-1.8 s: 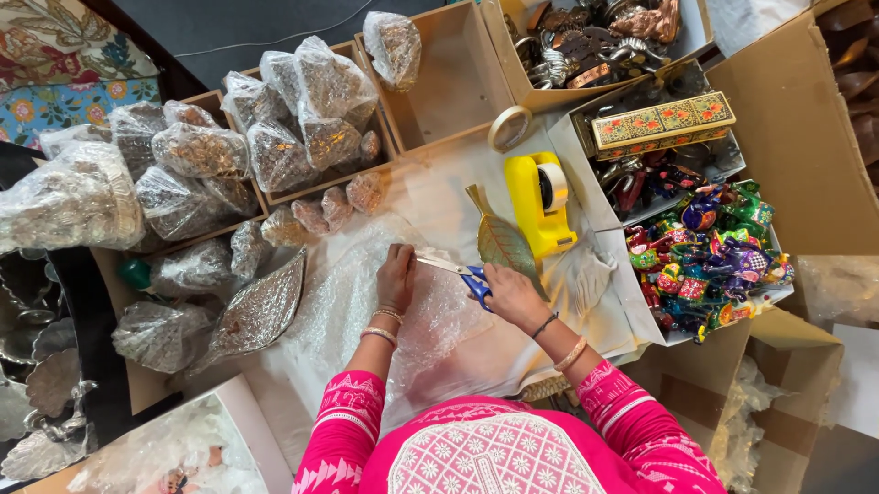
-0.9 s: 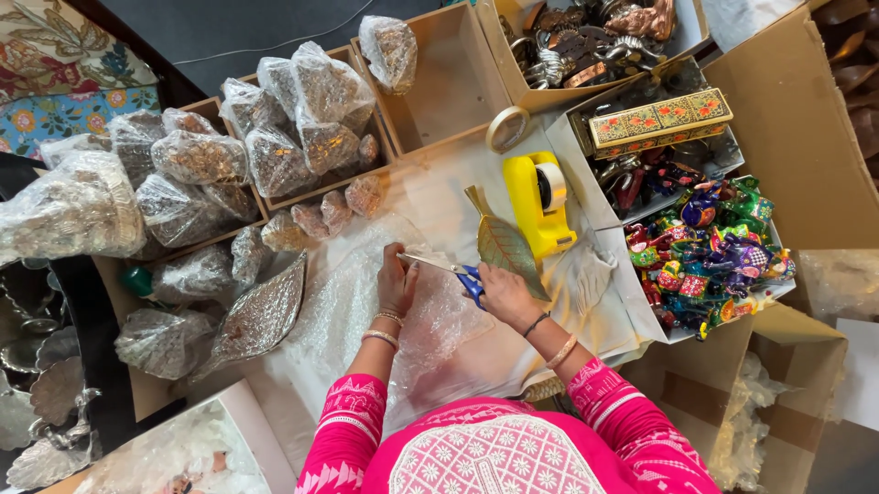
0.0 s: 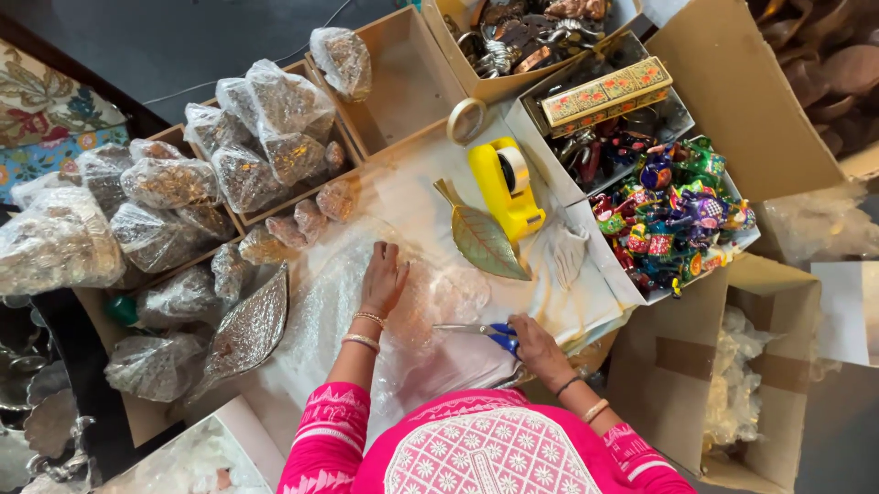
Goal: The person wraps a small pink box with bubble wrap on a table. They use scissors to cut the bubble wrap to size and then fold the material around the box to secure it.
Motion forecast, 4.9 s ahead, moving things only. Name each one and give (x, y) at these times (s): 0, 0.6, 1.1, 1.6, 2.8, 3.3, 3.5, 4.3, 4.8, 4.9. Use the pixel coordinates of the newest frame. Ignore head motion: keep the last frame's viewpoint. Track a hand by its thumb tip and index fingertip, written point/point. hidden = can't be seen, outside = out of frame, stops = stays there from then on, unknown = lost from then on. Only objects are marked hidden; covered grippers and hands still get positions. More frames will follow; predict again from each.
blue-handled scissors: (492, 331) (484, 326) (484, 326) (484, 326) (484, 326) (486, 331) (489, 321) (548, 317) stops
clear bubble wrap sheet: (360, 305) (360, 305) (360, 305) (360, 305) (360, 305) (360, 305) (360, 305) (362, 344) (378, 320) (382, 312)
thin bubble wrap offcut: hidden (426, 258) (520, 275) (527, 273) hidden hidden hidden hidden hidden hidden
left hand: (407, 264)/(397, 250) (409, 335)/(393, 303) (409, 335)/(393, 301) (408, 332)/(390, 300) (405, 330)/(390, 299) (350, 338)/(347, 324) (374, 363)/(362, 335) (335, 399)/(320, 394) (347, 385)/(315, 367) (352, 385)/(319, 363)
right hand: (521, 343)/(512, 321) (452, 280)/(438, 266) (526, 275)/(520, 263) (532, 280)/(538, 266) (620, 290)/(625, 289) (496, 353)/(495, 324) (503, 339)/(499, 323) (431, 340)/(420, 329) (453, 303)/(444, 299) (465, 288)/(455, 282)

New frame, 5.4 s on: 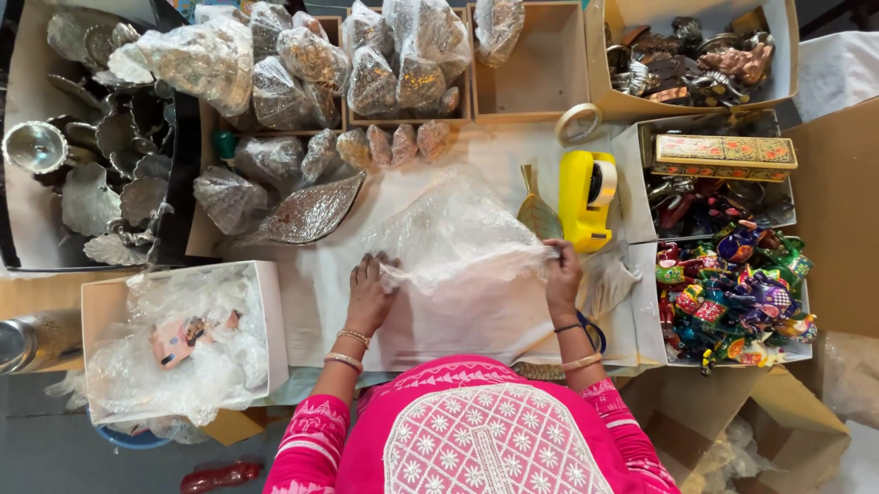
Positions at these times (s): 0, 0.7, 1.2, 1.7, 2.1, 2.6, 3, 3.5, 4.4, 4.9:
clear bubble wrap sheet: (460, 240) (461, 237) (443, 239) (422, 251) (426, 254) (442, 270) (427, 248) (223, 309) (247, 267) (257, 282)
left hand: (398, 286)/(387, 258) (407, 289)/(412, 258) (396, 321)/(399, 285) (374, 305)/(368, 299) (404, 287)/(381, 260) (416, 281)/(424, 268) (420, 286)/(432, 260) (207, 329)/(214, 313) (263, 307)/(257, 272) (272, 326)/(274, 323)
right hand: (551, 255)/(546, 243) (597, 278)/(595, 267) (512, 263)/(520, 237) (492, 267)/(479, 241) (461, 295)/(439, 267) (493, 295)/(497, 284) (478, 295)/(473, 282) (502, 273)/(497, 264) (502, 268)/(503, 261) (507, 271)/(508, 266)

